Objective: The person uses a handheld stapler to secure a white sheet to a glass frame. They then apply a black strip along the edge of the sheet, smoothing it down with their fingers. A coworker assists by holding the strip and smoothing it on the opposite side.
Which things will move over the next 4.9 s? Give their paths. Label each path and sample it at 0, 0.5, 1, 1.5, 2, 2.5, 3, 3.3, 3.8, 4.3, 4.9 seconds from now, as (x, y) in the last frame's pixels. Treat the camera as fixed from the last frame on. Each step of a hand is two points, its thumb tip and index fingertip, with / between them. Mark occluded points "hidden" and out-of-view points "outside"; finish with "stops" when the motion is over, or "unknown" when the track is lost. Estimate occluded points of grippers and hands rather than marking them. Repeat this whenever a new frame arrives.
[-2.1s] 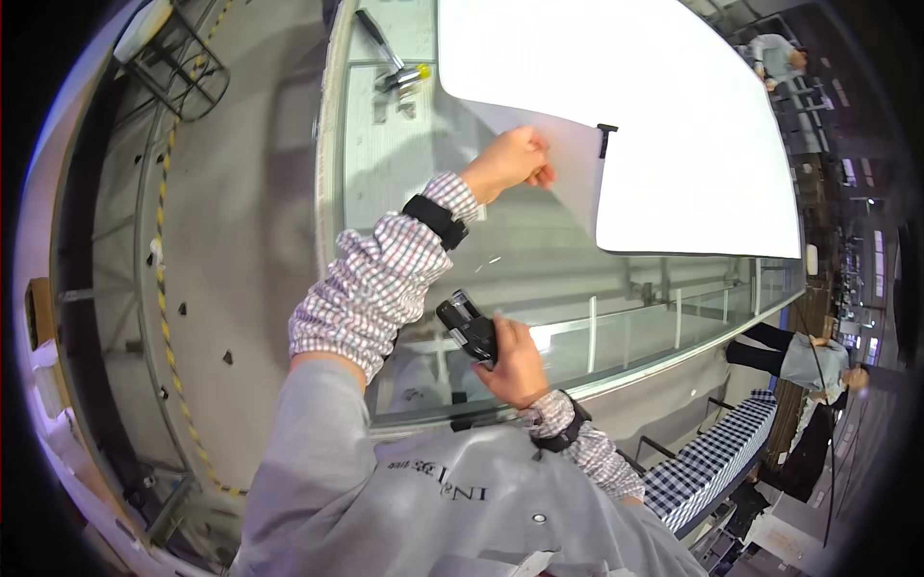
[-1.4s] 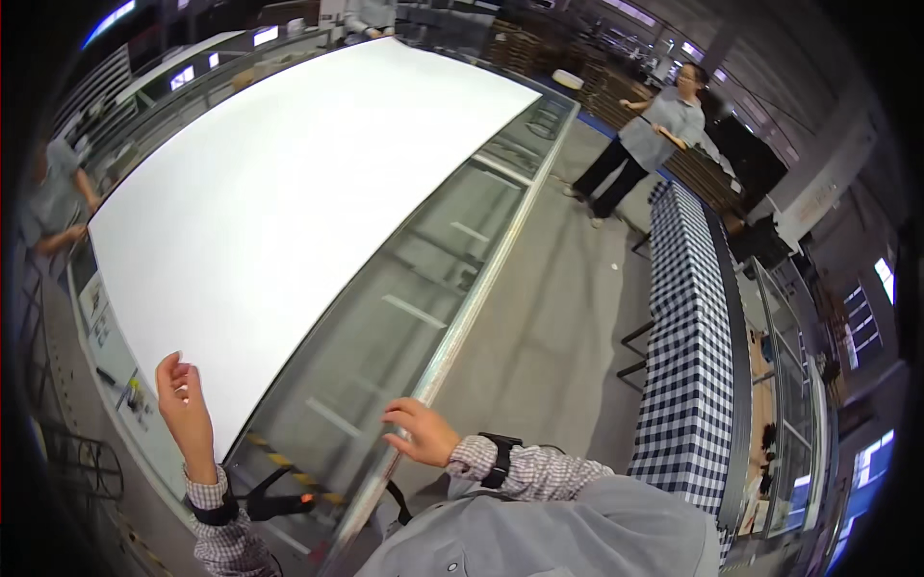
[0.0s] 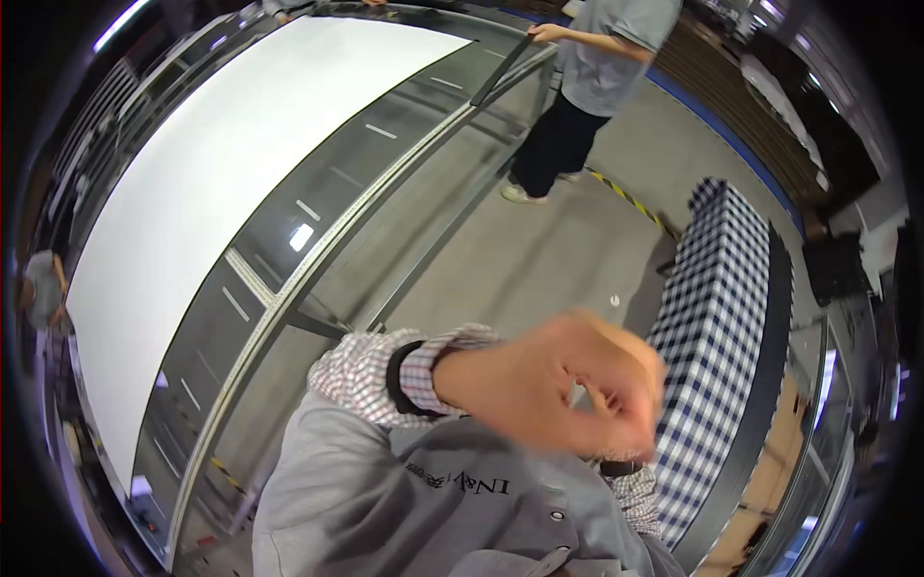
long black strip: (517, 52) (517, 52) outside outside outside (564, 4) (559, 10) (556, 14) (559, 15) (531, 52) (502, 32)
left hand: (622, 440)/(621, 434) (457, 100)/(440, 76) (481, 95)/(461, 73) (492, 77)/(481, 71) (487, 79)/(477, 72) (500, 72)/(492, 67) (503, 72)/(496, 67) (504, 70)/(496, 67) (473, 69)/(467, 78) (469, 91)/(460, 101) (471, 75)/(464, 80)
right hand: (581, 372)/(578, 370) (598, 221)/(594, 222) (597, 152)/(594, 155) (544, 67)/(539, 71) (532, 33)/(527, 39) (537, 33)/(534, 37) (533, 44)/(531, 47) (531, 46)/(529, 50) (540, 37)/(538, 42) (548, 38)/(551, 42) (456, 80)/(453, 78)

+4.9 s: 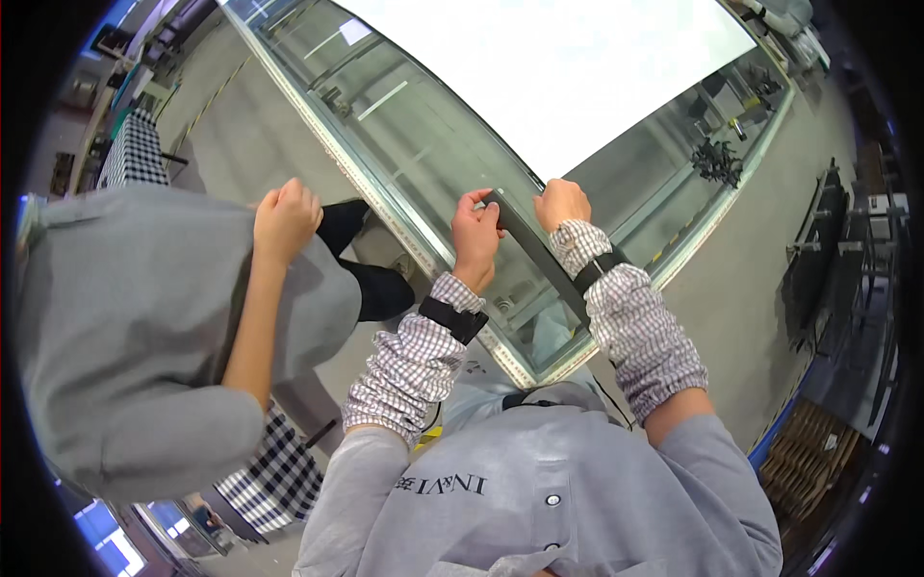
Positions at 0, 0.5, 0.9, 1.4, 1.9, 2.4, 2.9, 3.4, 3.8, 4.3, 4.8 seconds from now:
long black strip: (563, 286) (579, 296) (604, 276) (598, 264) (604, 241) (603, 232) (600, 238) (599, 236) (596, 240) stops
large white sheet: (563, 58) (572, 61) (598, 72) (625, 58) (626, 44) (624, 39) (627, 41) (623, 39) (618, 46) (611, 44) (606, 46)
left hand: (495, 204)/(492, 193) (506, 206)/(503, 193) (542, 197)/(536, 186) (536, 170)/(539, 177) (544, 157)/(546, 174) (545, 155)/(545, 171) (547, 164)/(542, 176) (552, 165)/(545, 176) (546, 180)/(546, 193) (550, 184)/(556, 200) (541, 178)/(533, 188)
right hand: (535, 198)/(552, 200) (539, 182)/(542, 185) (549, 184)/(543, 183) (550, 179)/(545, 181) (560, 173)/(553, 171) (560, 169)/(554, 164) (563, 177)/(554, 174) (557, 168)/(553, 172) (552, 169)/(552, 177) (550, 173)/(551, 180) (555, 180)/(550, 184)

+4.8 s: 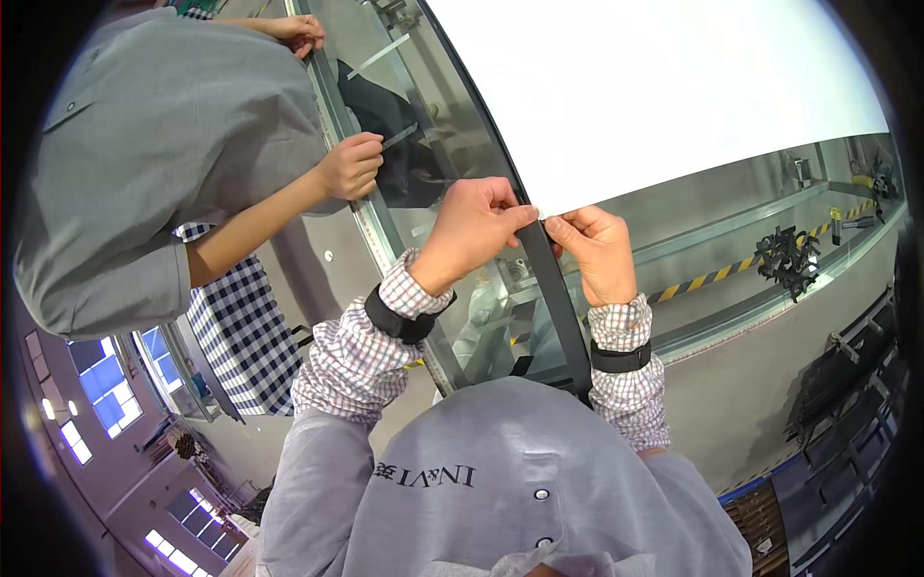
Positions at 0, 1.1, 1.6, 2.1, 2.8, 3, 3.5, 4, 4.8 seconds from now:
large white sheet: (642, 87) (630, 100) (627, 102) (621, 105) (617, 119) (619, 121) (619, 119) stops
left hand: (534, 212)/(519, 221) (537, 254)/(536, 254) (528, 235)/(526, 231) (537, 224)/(520, 232) (538, 237)/(518, 240) (538, 236)/(525, 238) (535, 260)/(546, 265) (543, 230)/(538, 245) (535, 242)/(520, 250)
right hand: (551, 221)/(547, 220) (547, 221)/(543, 223) (549, 225)/(545, 230) (550, 236)/(545, 228) (553, 240)/(546, 231) (554, 233)/(546, 236) (555, 235)/(550, 241) (557, 240)/(554, 230) (556, 250)/(554, 243)

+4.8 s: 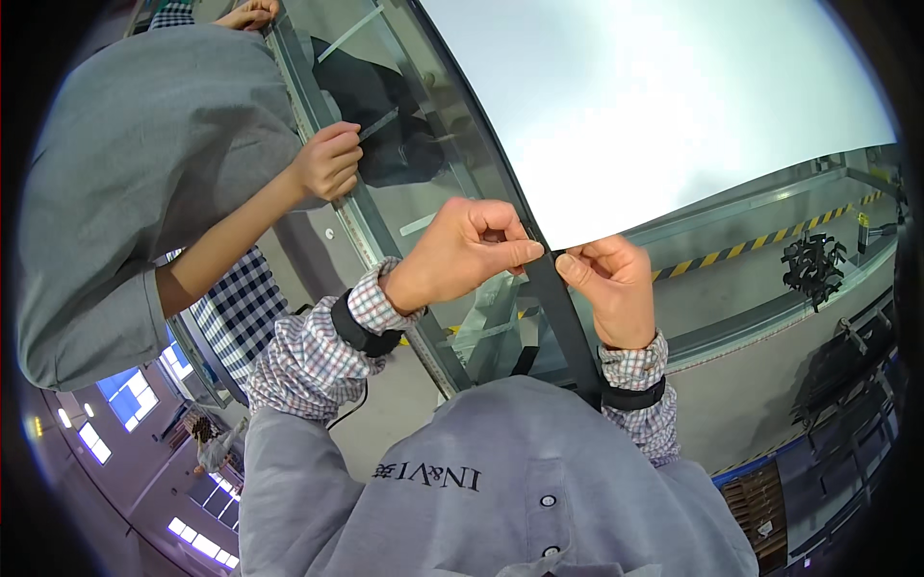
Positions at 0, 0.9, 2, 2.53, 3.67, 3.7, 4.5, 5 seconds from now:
long black strip: (569, 332) (564, 339) (579, 349) (576, 345) (587, 337) (593, 341) (583, 338) (588, 346)
large white sheet: (650, 98) (643, 111) (683, 65) (686, 56) (686, 24) (687, 35) (691, 55) (696, 52)
left hand: (539, 250)/(521, 259) (540, 252)/(525, 261) (550, 264)/(547, 287) (547, 264)/(550, 287) (562, 245)/(575, 258) (558, 239)/(574, 253) (550, 235)/(542, 244) (551, 255)/(563, 271)
right hand: (564, 259)/(561, 249) (558, 259)/(554, 253) (562, 226)/(556, 238) (561, 228)/(561, 251) (584, 223)/(580, 227) (582, 228)/(578, 230) (572, 253)/(564, 236) (573, 251)/(564, 253)

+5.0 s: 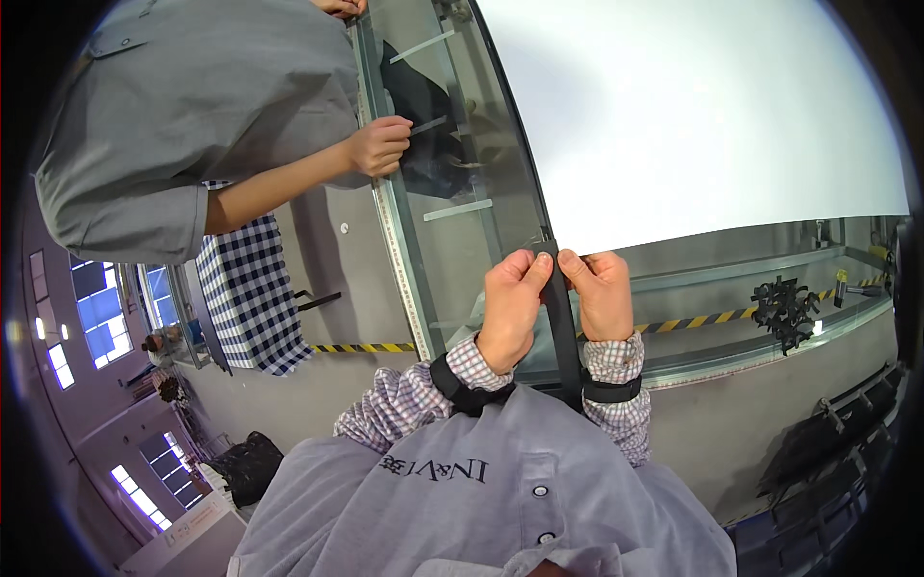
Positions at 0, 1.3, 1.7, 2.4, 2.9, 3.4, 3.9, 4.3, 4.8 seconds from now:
long black strip: (564, 338) (559, 307) (564, 329) (548, 246) (556, 198) (536, 121) (546, 141) (531, 136) (524, 126)
large white sheet: (686, 108) (690, 82) (699, 111) outside outside outside outside outside outside
left hand: (546, 255)/(553, 271) (526, 164)/(528, 189) (523, 163)/(535, 179) (502, 86)/(505, 103) outside/(488, 6) outside (529, 43)/(527, 63) (500, 24)/(500, 45) (495, 17)/(494, 40)
right hand: (564, 253)/(557, 255) (562, 254)/(560, 245) (577, 260)/(570, 248) (566, 237)/(556, 241) (576, 248)/(567, 249) (587, 248)/(572, 272) (585, 235)/(569, 250) (580, 239)/(566, 251) (574, 241)/(560, 251)

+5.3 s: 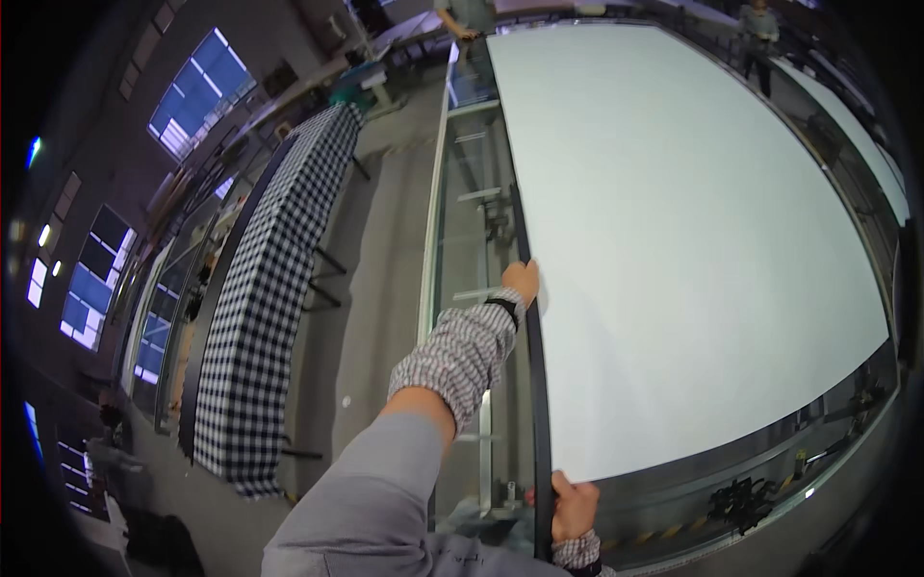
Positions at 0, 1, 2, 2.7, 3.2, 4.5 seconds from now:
long black strip: (539, 375) (540, 355) (533, 355) (532, 348) (532, 347) (536, 383)
large white sheet: (671, 216) (684, 201) (682, 201) (680, 199) (670, 198) (677, 211)
left hand: (533, 260)/(525, 273) (537, 252)/(530, 267) (545, 404)/(551, 420) (543, 396)/(547, 417) (544, 396)/(556, 414) (559, 451)/(552, 456)
right hand: (560, 472)/(547, 480) (552, 479)/(552, 468) (556, 463)/(557, 453) (548, 471)/(550, 463) (554, 477)/(552, 471) (557, 460)/(554, 450)

